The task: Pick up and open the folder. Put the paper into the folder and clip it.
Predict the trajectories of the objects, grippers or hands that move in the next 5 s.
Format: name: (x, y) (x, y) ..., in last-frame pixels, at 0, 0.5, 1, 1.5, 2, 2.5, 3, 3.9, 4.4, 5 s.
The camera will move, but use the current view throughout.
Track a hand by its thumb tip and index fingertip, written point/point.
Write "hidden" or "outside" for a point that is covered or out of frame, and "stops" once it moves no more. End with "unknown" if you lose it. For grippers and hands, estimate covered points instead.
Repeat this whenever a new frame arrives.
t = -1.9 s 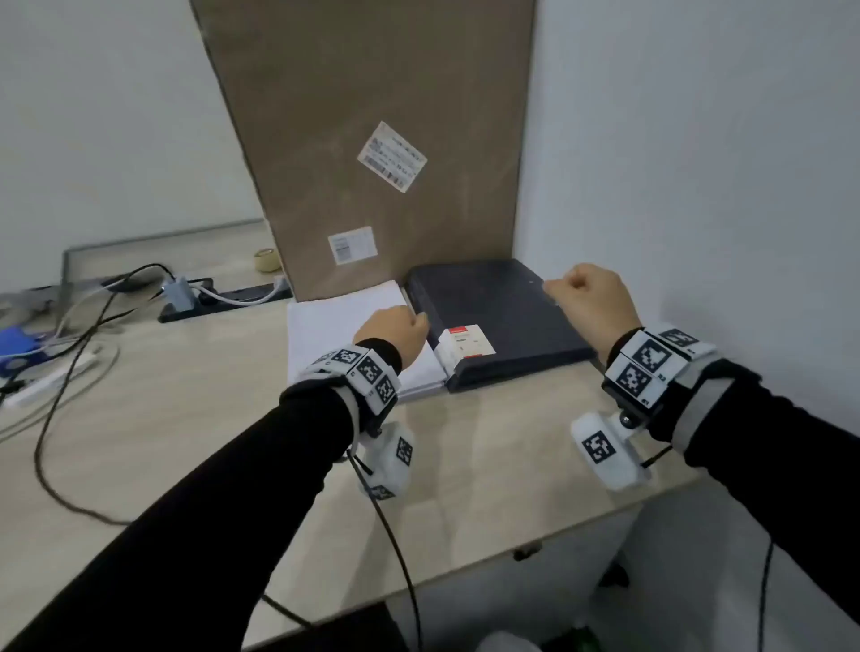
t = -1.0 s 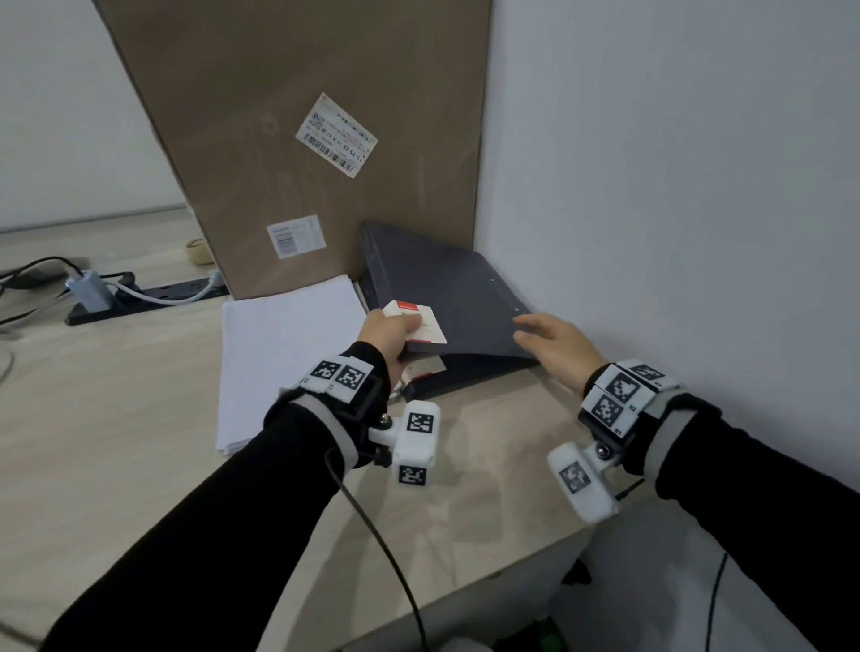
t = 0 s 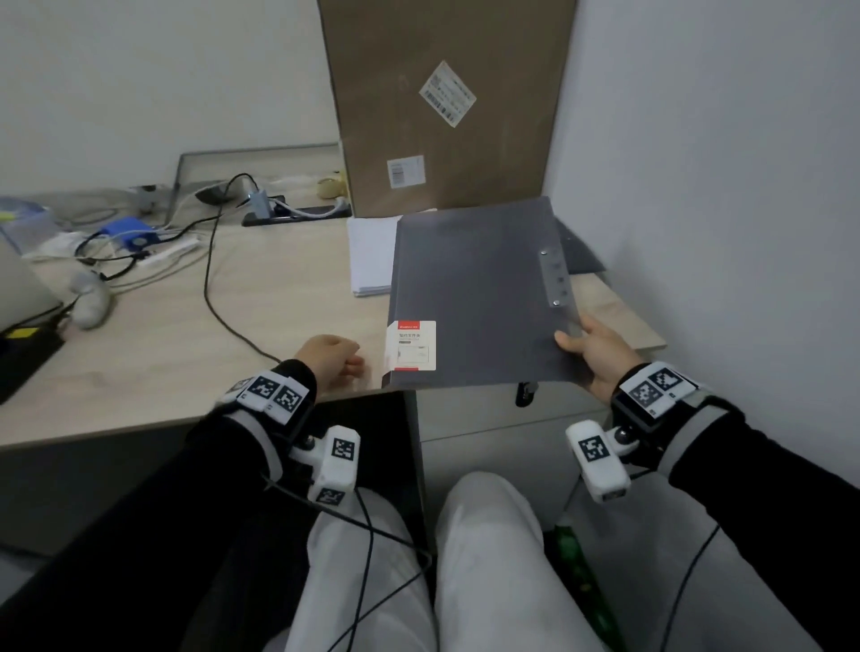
grey plastic clip folder: (484, 296) (427, 326) (433, 338) (465, 333) (470, 325) (382, 345) (373, 361) (370, 367) (354, 366) (354, 366)
left hand: (357, 345)/(361, 351) (304, 364)/(311, 362) (364, 361)/(375, 358) (422, 366)/(398, 345) (500, 360)/(483, 304) (291, 309)/(284, 267) (263, 388)/(255, 411) (168, 412)/(161, 392) (194, 375)/(194, 350) (202, 403)/(215, 351)
right hand: (552, 338)/(546, 310) (504, 353)/(494, 329) (507, 350)/(497, 346) (537, 334)/(519, 291) (558, 262)/(517, 273) (437, 399)/(452, 347) (445, 411)/(456, 363) (433, 413)/(445, 358) (293, 375)/(306, 321) (292, 412)/(297, 348)

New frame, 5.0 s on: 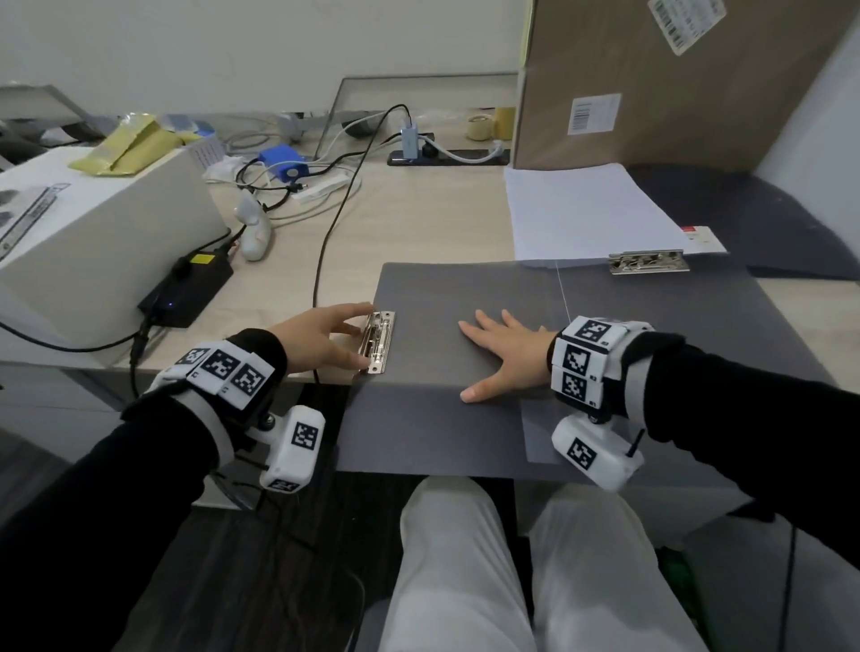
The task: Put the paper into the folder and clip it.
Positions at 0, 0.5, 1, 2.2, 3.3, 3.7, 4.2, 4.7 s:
grey plastic clip folder: (558, 366) (558, 366) (558, 366) (555, 398) stops
left hand: (367, 366)/(378, 309) (371, 376)/(383, 313) (376, 273)/(378, 291) (577, 318)/(570, 291) (591, 339)/(587, 292) (591, 338)/(587, 291) (594, 299)/(583, 281) (528, 241)/(522, 239)
right hand: (461, 398)/(462, 320) (460, 401)/(460, 322) (458, 402)/(460, 324) (623, 391)/(629, 330) (584, 308)/(599, 270) (706, 286)/(699, 265) (706, 278)/(704, 258) (611, 264)/(619, 250)

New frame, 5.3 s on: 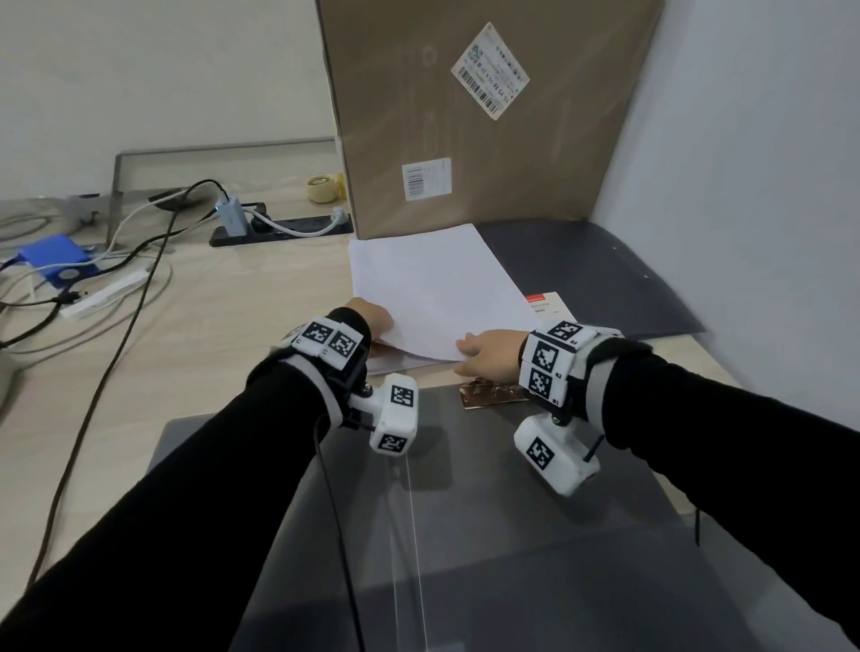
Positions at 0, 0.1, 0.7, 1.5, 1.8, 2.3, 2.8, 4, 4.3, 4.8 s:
sheaf of white paper: (433, 289) (433, 286) (426, 337) (355, 325) (352, 342) (372, 330) (525, 505) (543, 580) (548, 578) (546, 572)
left hand: (391, 318)/(379, 315) (379, 316)/(372, 308) (318, 396)/(322, 366) (242, 325)/(257, 340) (273, 370)/(280, 348) (305, 363)/(309, 359) (406, 484)/(420, 471) (418, 534)/(422, 548) (425, 532)/(421, 541) (421, 527)/(414, 515)
right hand: (459, 361)/(467, 351) (459, 349)/(465, 346) (504, 344)/(487, 335) (447, 364)/(436, 342) (416, 388)/(422, 350) (482, 356)/(465, 336) (632, 502)/(624, 501) (648, 525)/(656, 530) (646, 520)/(660, 526) (650, 521)/(667, 527)

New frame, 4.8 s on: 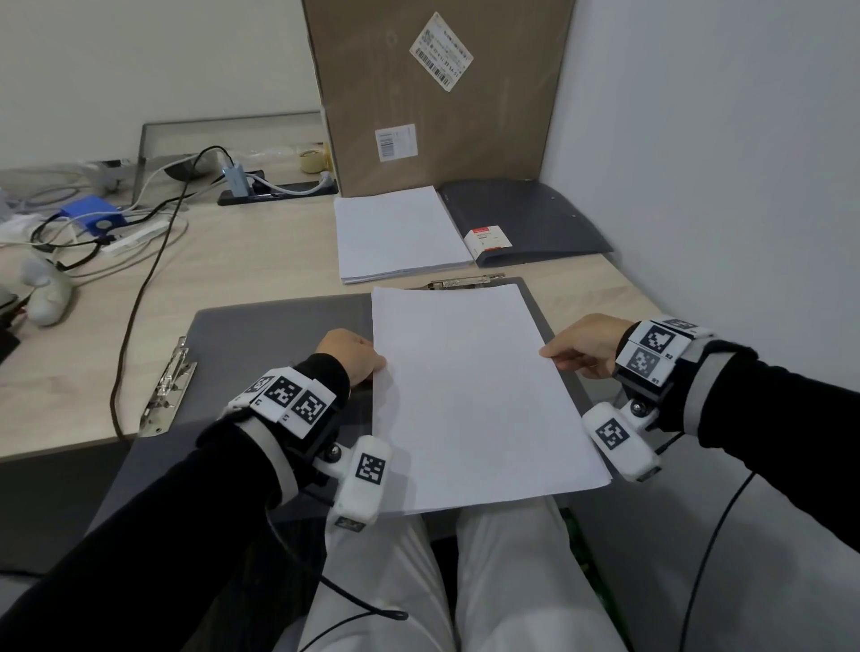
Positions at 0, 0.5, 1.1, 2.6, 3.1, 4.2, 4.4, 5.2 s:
sheaf of white paper: (470, 393) (470, 381) (465, 375) (458, 351) (476, 387) stops
left hand: (382, 362)/(378, 362) (383, 352)/(385, 349) (385, 345)/(378, 334) (595, 462)/(603, 421) (496, 322)/(502, 313) (494, 243)/(493, 252) (451, 239)/(452, 241) (425, 283)/(403, 300)
right hand: (544, 356)/(552, 355) (541, 344)/(551, 342) (539, 328)/(548, 335) (602, 407)/(587, 412) (530, 326)/(531, 298) (466, 363)/(471, 301) stops

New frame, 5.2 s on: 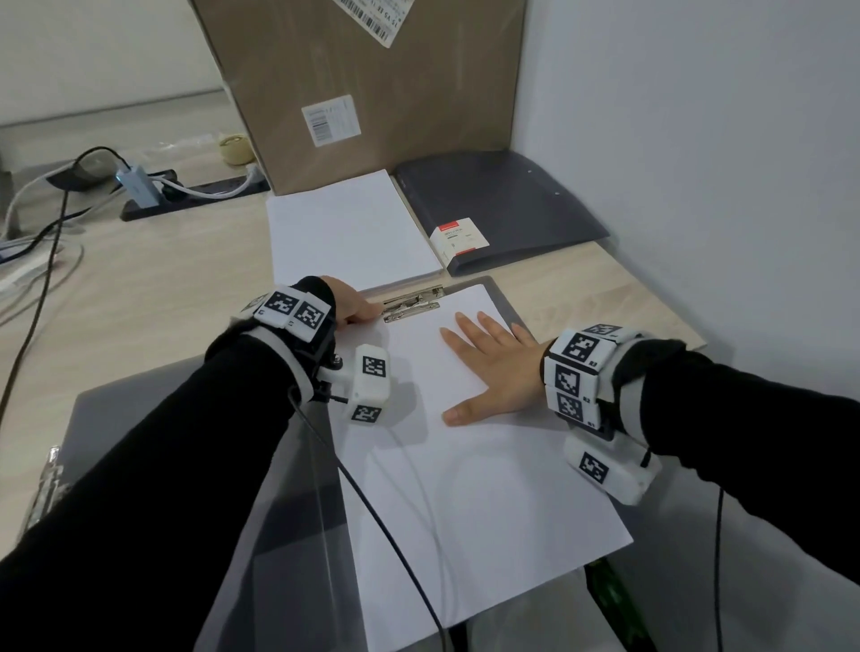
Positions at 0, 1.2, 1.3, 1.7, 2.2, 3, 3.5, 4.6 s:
sheaf of white paper: (347, 234) (347, 234) (347, 234) (347, 234) (347, 234) (340, 237) (342, 235) (199, 240)
left hand: (385, 308)/(361, 332) (378, 298)/(360, 328) (377, 295)/(357, 324) (380, 300)/(346, 322) (377, 300)/(354, 327) (266, 280)/(270, 282) (287, 246)/(295, 254) (47, 354)/(86, 330)
right hand: (444, 419)/(443, 329) (443, 420)/(443, 330) (443, 420)/(443, 330) (445, 420)/(443, 331) (443, 418)/(445, 332) (365, 288)/(383, 286) (361, 282)/(377, 285) (275, 285)/(259, 263)

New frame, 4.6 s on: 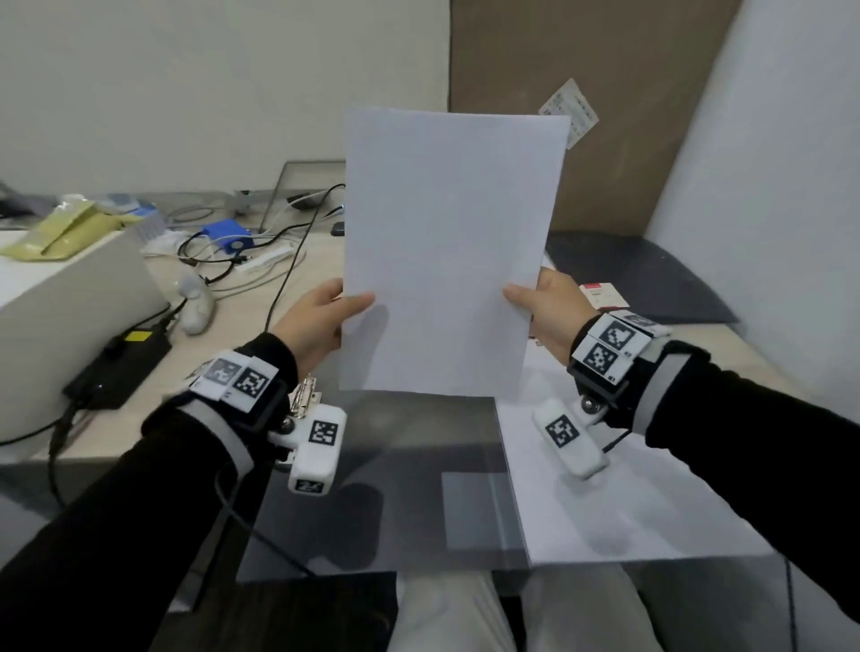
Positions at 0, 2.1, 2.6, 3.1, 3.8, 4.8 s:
sheaf of white paper: (446, 253) (421, 397) (420, 403) (411, 409) (417, 422) (408, 423)
left hand: (373, 298)/(381, 291) (318, 396)/(354, 378) (313, 402)/(348, 375) (335, 416)/(353, 377) (350, 430)/(362, 391) (324, 339)/(331, 354)
right hand: (505, 289)/(495, 273) (489, 418)/(492, 389) (477, 403)/(478, 394) (494, 431)/(477, 412) (455, 409)/(469, 346) (394, 459)/(412, 376)

